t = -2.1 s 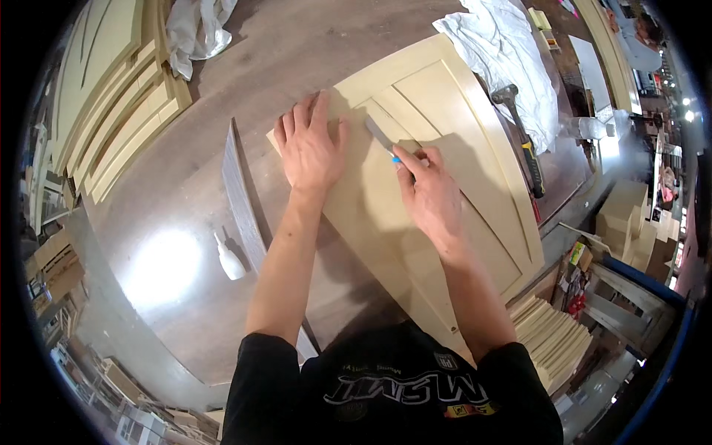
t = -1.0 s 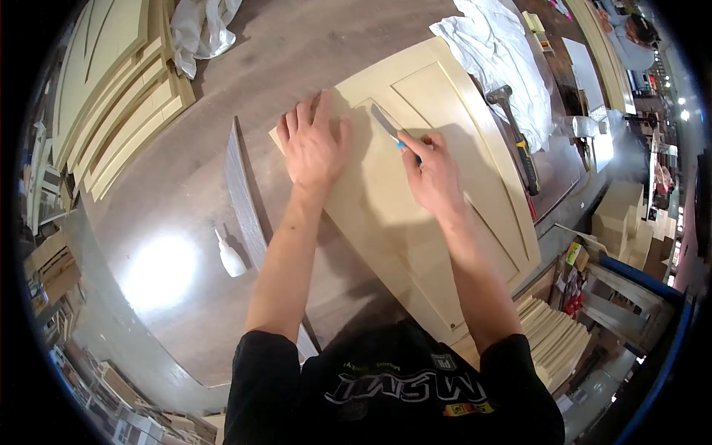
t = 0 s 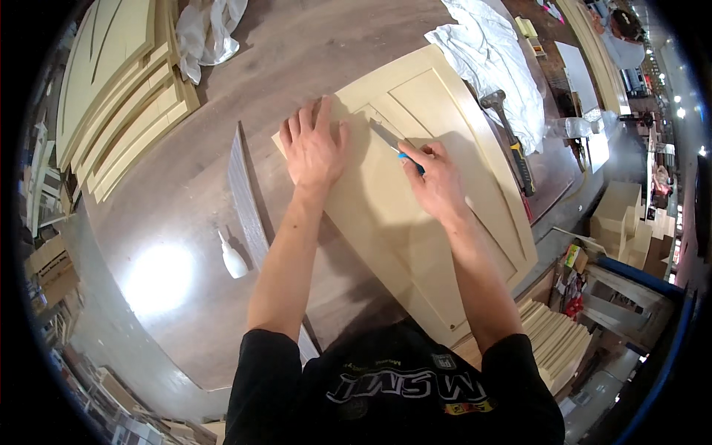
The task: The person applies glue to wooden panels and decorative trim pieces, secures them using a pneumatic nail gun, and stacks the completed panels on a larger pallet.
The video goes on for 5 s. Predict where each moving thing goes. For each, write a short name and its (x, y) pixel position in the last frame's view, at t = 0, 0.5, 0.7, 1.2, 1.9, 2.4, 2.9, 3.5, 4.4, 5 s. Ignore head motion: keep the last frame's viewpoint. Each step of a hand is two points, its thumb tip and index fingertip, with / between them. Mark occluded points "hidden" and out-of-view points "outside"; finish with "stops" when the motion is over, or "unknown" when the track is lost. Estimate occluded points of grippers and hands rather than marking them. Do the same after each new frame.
blue utility knife: (404, 156) (408, 154) (419, 160) (425, 201) (417, 242) (320, 299) (358, 286) (412, 153) (409, 147) (417, 143)
left hand: (341, 122)/(324, 97) (342, 122)/(324, 97) (342, 122)/(325, 97) (342, 132)/(335, 110) (291, 162)/(297, 168) (273, 295)/(281, 296) (291, 278)/(297, 278) (178, 286)/(180, 280) (182, 284)/(170, 279) (182, 284)/(171, 279)
right hand: (409, 157)/(405, 145) (408, 158)/(406, 143) (418, 166)/(417, 146) (430, 206)/(429, 186) (428, 250)/(420, 234) (333, 325)/(317, 313) (349, 296)/(337, 294) (409, 167)/(411, 149) (409, 158)/(411, 143) (420, 152)/(418, 146)

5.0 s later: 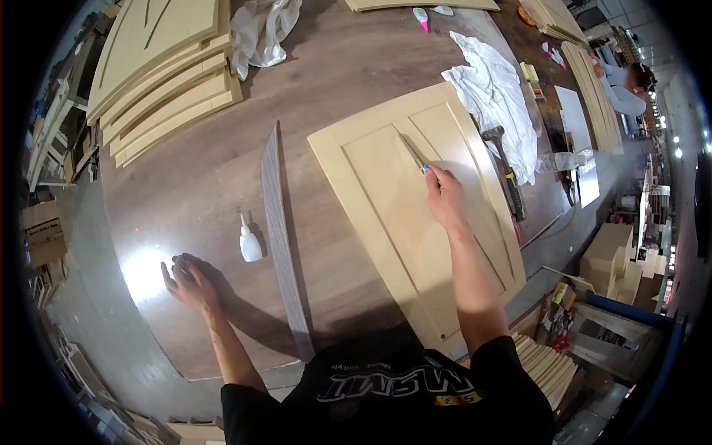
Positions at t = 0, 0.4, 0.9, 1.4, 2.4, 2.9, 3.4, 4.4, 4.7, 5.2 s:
blue utility knife: (425, 168) (427, 166) (421, 159) (391, 202) (342, 245) (345, 251) stops
small white glue bottle: (249, 243) (249, 243) (249, 243) (249, 243) (249, 243) (249, 243) (245, 214) (368, 136) (366, 136) (375, 140)
long pointed wooden trim strip: (278, 237) (278, 237) (278, 237) (278, 237) (251, 183) (479, 215) (458, 210) (500, 229) (483, 215) (478, 219)
left hand: (188, 264)/(177, 257) (189, 263)/(180, 255) (189, 263)/(179, 256) (188, 263)/(180, 257) (302, 270)/(252, 218) (364, 269)/(356, 252) (254, 212)/(243, 213) (369, 138)/(364, 128) (368, 136)/(362, 126) (377, 141)/(368, 132)
right hand: (429, 171)/(428, 167) (430, 166)/(428, 164) (424, 159)/(422, 157) (393, 206)/(388, 201) (355, 320)/(364, 289) (459, 333)/(447, 319) (458, 332)/(446, 317) (468, 328)/(450, 313) (463, 324)/(448, 311) (461, 325)/(444, 311)

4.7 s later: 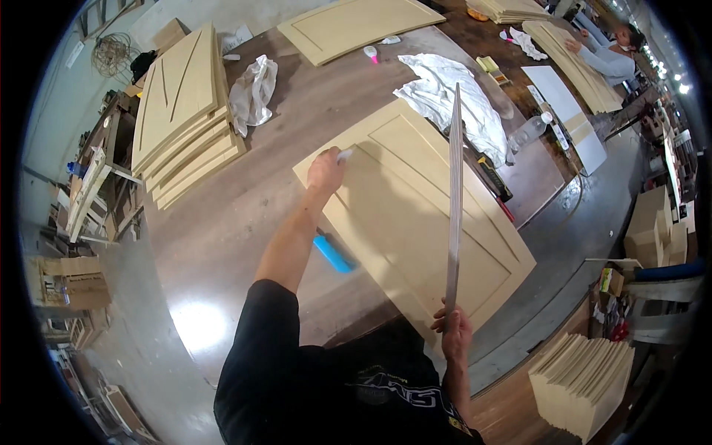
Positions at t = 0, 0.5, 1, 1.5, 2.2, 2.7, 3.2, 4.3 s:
small white glue bottle: (339, 159) (346, 160) (348, 159) (361, 192) (432, 315) (435, 317) (436, 319) (447, 326)
long pointed wooden trim strip: (455, 200) (451, 205) (448, 205) (485, 221) (548, 286) (531, 281) (528, 275) (513, 273)
left hand: (342, 159)/(338, 153) (349, 161)/(343, 156) (349, 161)/(345, 155) (363, 193)/(357, 188) (426, 316)/(430, 309) (425, 319)/(432, 314) (428, 321)/(433, 319) (439, 328)/(442, 321)
right hand: (457, 309)/(444, 301) (454, 310)/(440, 301) (453, 310)/(438, 302) (470, 316)/(452, 304) (500, 356)/(491, 342) (487, 355)/(478, 341) (485, 352)/(478, 339) (481, 348)/(473, 335)

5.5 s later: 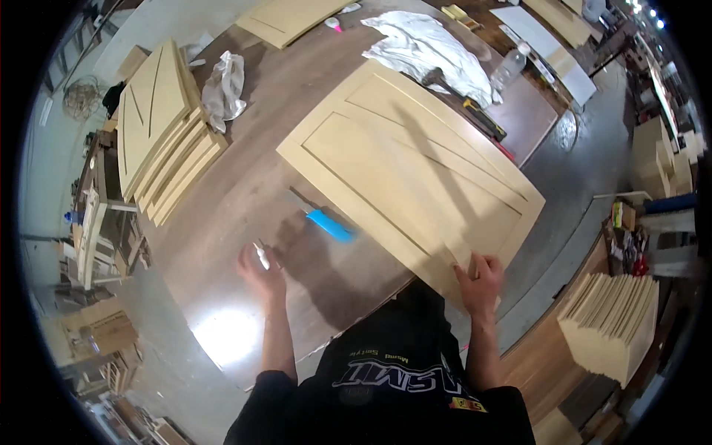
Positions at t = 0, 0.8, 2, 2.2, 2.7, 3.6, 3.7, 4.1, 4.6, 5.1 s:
long pointed wooden trim strip: (442, 178) (509, 182) (427, 190) (411, 190) (402, 184) (409, 199) (408, 202) (413, 210) stops
left hand: (269, 248)/(251, 241) (425, 261)/(430, 255) (350, 183)/(337, 156) (375, 164)/(366, 140) (371, 153)/(359, 132) (354, 141)/(345, 119) stops
right hand: (458, 268)/(474, 252) (500, 277)/(513, 268) (459, 265)/(475, 250) (446, 254)/(462, 238) (438, 246)/(454, 231) (428, 242)/(446, 229) stops

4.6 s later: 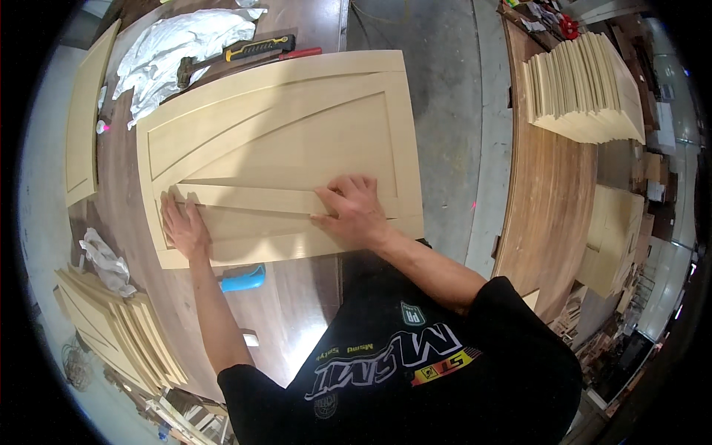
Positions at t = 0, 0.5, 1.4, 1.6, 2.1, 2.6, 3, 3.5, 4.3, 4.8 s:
long pointed wooden trim strip: (280, 200) (278, 201) (277, 198) (279, 198) (281, 201) (279, 200) (279, 195) (276, 195) (264, 197) (264, 181)
right hand: (319, 217)/(319, 190) (321, 217)/(321, 190) (397, 207)/(404, 181) (395, 205)/(401, 184) (394, 205)/(405, 181) (393, 211)/(404, 186) (395, 205)/(402, 184) (393, 210)/(394, 181) (405, 203)/(409, 193) (409, 196)/(415, 184)

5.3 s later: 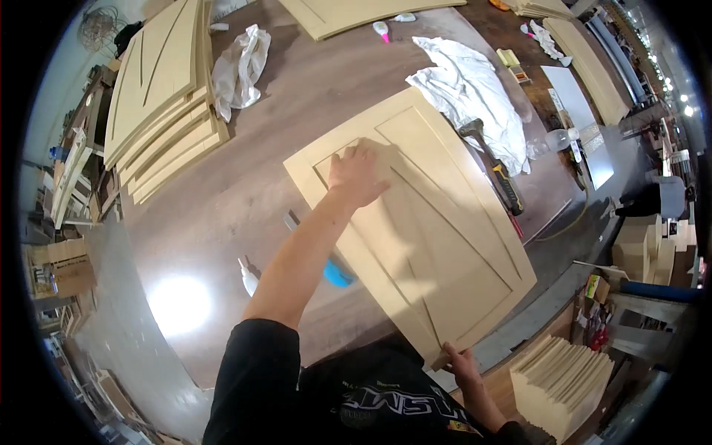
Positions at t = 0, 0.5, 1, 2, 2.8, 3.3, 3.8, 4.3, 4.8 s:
long pointed wooden trim strip: (414, 239) (410, 240) (401, 240) (400, 239) (398, 238) (409, 239) (396, 240) stops
left hand: (387, 185)/(369, 151) (384, 185)/(367, 148) (384, 189)/(367, 147) (383, 186)/(367, 147) (382, 186)/(366, 146) (384, 183)/(369, 148) (448, 242)/(447, 202) (393, 122)/(385, 90) (455, 288)/(472, 257)
right hand: (446, 343)/(449, 342) (445, 342)/(446, 337) (442, 341)/(444, 337) (440, 343)/(445, 332) (443, 340)/(449, 329) (444, 338)/(455, 324) (439, 310)/(465, 296) (446, 323)/(473, 309) (455, 324)/(481, 312)

